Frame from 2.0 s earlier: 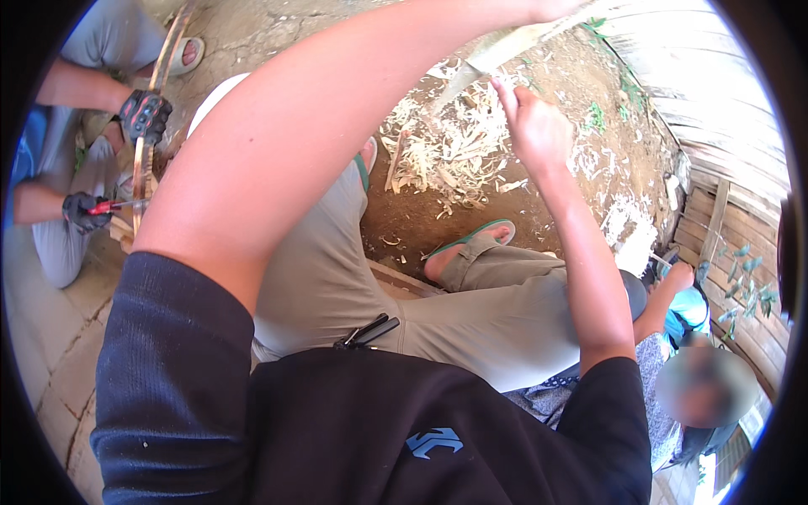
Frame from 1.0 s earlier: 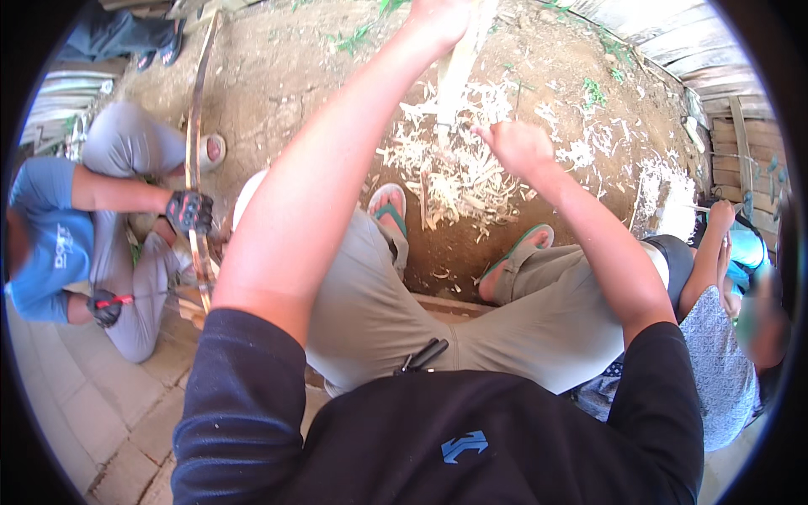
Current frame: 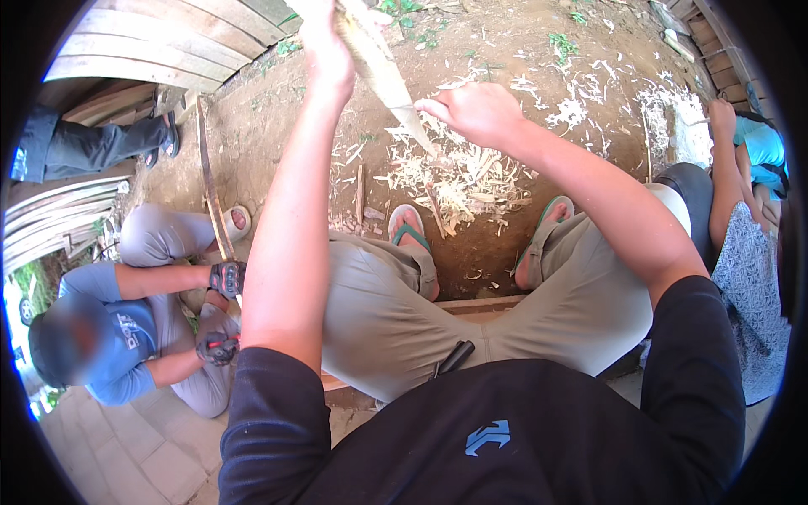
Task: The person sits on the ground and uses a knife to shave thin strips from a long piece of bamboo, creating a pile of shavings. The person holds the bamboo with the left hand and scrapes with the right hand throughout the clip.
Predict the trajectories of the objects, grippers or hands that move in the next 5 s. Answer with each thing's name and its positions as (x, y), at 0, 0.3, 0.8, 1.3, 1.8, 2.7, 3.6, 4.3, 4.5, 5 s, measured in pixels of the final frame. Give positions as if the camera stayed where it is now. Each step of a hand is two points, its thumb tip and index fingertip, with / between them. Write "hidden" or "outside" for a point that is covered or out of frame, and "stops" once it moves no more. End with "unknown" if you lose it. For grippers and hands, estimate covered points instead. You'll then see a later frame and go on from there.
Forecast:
long pale bamboo stave: (370, 57) (352, 47) (360, 51) (360, 46) (360, 46) (390, 68) (394, 77) (390, 84) stops
knife with wooden handle: (419, 105) (419, 115) (422, 108) (408, 92) (408, 96) (439, 133) (433, 103) stops
left hand: (311, 2)/(351, 2) (302, 0)/(349, 1) (295, 2)/(349, 1) outside outside (331, 12)/(365, 7) outside/(368, 3) outside/(371, 6) outside/(368, 5) outside/(362, 4)
right hand: (420, 107)/(451, 116) (427, 114)/(456, 120) (417, 109)/(449, 116) (414, 99)/(441, 105) (412, 101)/(445, 111) (438, 131)/(475, 136) (438, 103)/(489, 117) (429, 110)/(475, 118) (430, 108)/(476, 115) (432, 105)/(475, 110)

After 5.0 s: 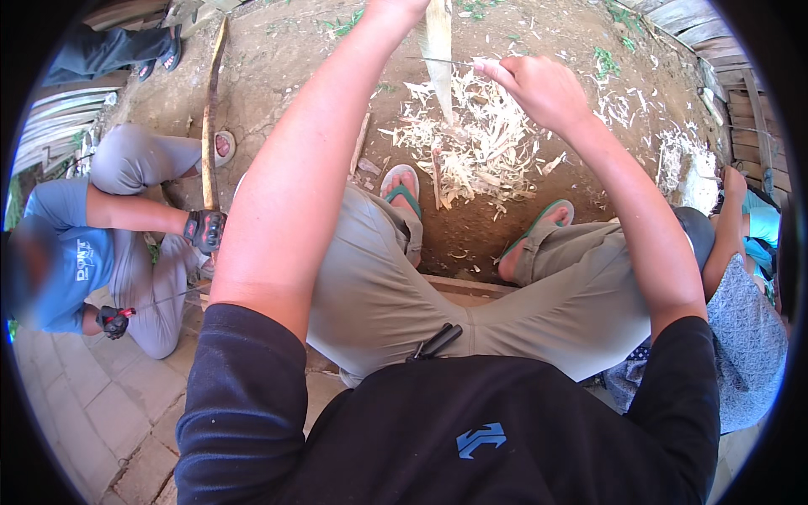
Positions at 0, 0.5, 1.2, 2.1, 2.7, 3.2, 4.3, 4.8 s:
long pale bamboo stave: (438, 32) (438, 33) (436, 37) (428, 18) (413, 19) outside (413, 5) (424, 8)
knife with wooden handle: (475, 64) (459, 85) (463, 86) (509, 89) (460, 121) (519, 104) (520, 58) (529, 49)
right hand: (477, 68)/(514, 87) (465, 86)/(502, 102) (469, 90)/(500, 101) (514, 99)/(526, 95) (459, 140)/(466, 144) (543, 111)/(538, 104) (534, 68)/(528, 52) (543, 57)/(536, 43)

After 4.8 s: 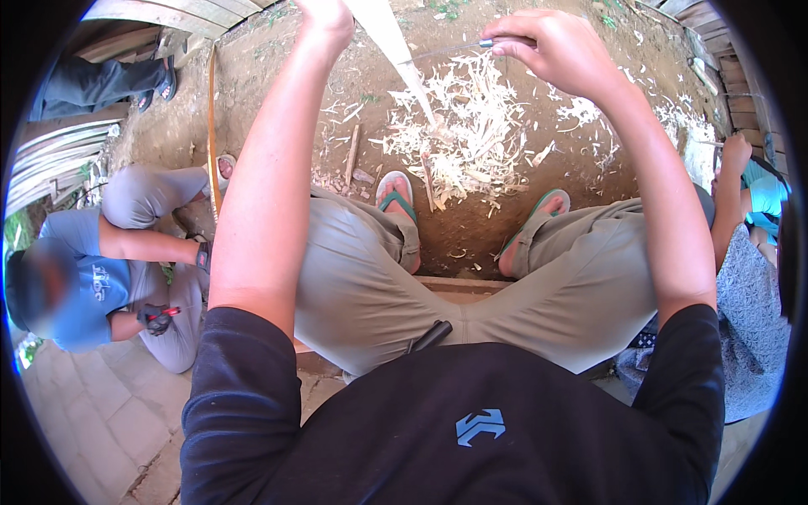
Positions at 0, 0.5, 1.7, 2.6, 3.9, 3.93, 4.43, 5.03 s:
long pale bamboo stave: (376, 23) (365, 5) (371, 9) (370, 6) (290, 9) (293, 6) (306, 4) (313, 4)
knife with wooden handle: (486, 43) (495, 37) (494, 53) (490, 52) (442, 124) (458, 144) (442, 81) (442, 84)
right hand: (500, 49)/(493, 35) (514, 39)/(505, 24) (510, 54)/(506, 44) (506, 55)/(499, 39) (461, 145)/(454, 131) (470, 154)/(462, 140) (453, 89)/(462, 87) (455, 92)/(464, 91)

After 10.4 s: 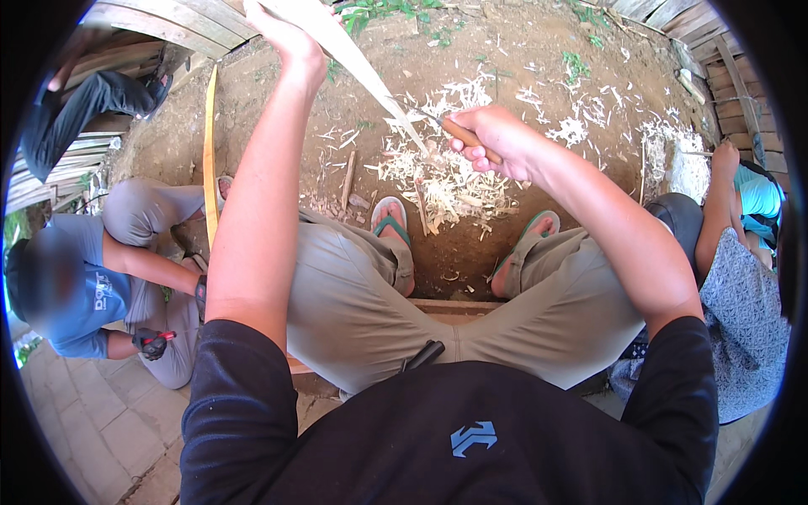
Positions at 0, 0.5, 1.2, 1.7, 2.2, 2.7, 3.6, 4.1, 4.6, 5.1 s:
knife with wooden handle: (441, 121) (443, 106) (446, 114) (451, 107) (449, 105) (451, 108) (452, 90) (412, 105) (422, 124) (429, 111)
left hand: (239, 4)/outside (239, 6)/outside (240, 5)/outside (241, 3)/outside (241, 6)/(298, 0) (244, 3)/outside (246, 5)/(303, 2) (258, 3)/outside (251, 1)/(318, 1) outside
right hand: (453, 116)/(445, 127) (456, 118)/(453, 104) (453, 111)/(453, 109) (462, 117)/(459, 104) (467, 118)/(463, 99) (468, 121)/(452, 94) (464, 98)/(451, 84) (421, 106)/(409, 104) (435, 122)/(422, 120) (435, 114)/(428, 108)

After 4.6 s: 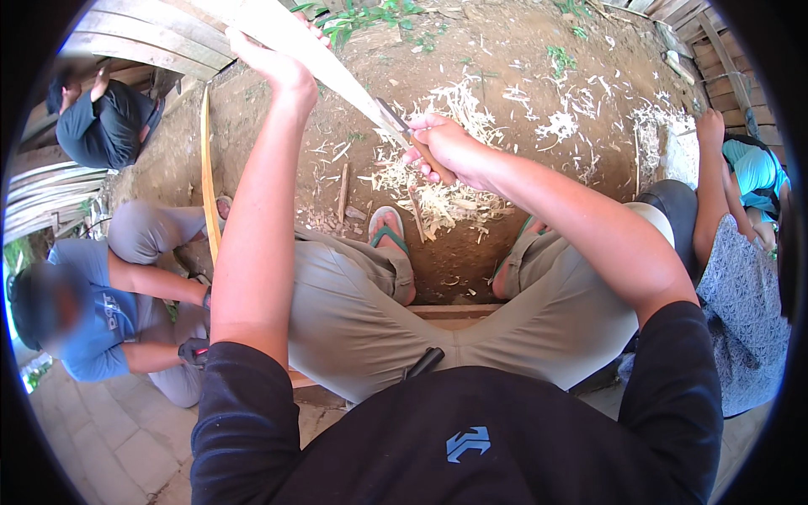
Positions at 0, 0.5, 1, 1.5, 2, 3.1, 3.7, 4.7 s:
long pale bamboo stave: (307, 53) (311, 52) (317, 49) (314, 48) (311, 48) (309, 52) (297, 33) (261, 38)
knife with wooden handle: (409, 134) (415, 120) (398, 111) (400, 115) (400, 121) (407, 139) (416, 140) (398, 157)
left hand: (228, 28)/(294, 21) (234, 22)/(305, 19) (234, 25)/(313, 17) (234, 22)/(314, 18) (238, 21)/(304, 18) (230, 25)/(304, 21) (246, 21)/(318, 11) (234, 4)/(268, 8)
right hand: (421, 131)/(409, 129) (420, 122)/(413, 116) (397, 121)/(395, 107) (405, 119)/(396, 111) (412, 122)/(398, 120) (416, 144)/(406, 136) (426, 145)/(415, 138) (404, 159)/(398, 153)

